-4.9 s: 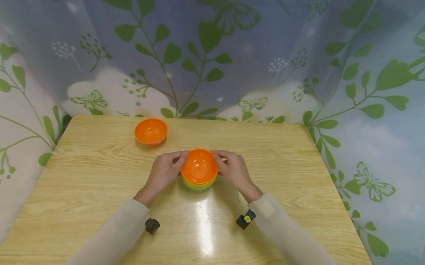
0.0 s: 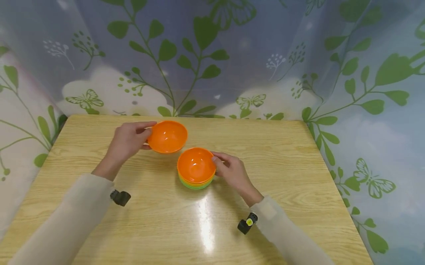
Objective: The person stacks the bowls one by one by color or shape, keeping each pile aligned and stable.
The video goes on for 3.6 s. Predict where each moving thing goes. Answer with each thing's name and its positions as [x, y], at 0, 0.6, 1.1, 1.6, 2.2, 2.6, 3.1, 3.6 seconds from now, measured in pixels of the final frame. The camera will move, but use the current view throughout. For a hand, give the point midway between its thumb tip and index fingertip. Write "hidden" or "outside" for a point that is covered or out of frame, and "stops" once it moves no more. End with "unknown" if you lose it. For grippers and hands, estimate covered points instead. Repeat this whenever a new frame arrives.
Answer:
orange plastic bowl: [167, 137] [184, 147] [191, 156] [193, 160] [195, 161] stops
left hand: [158, 127] [176, 134] [183, 141] [185, 144] [186, 145] [188, 147] stops

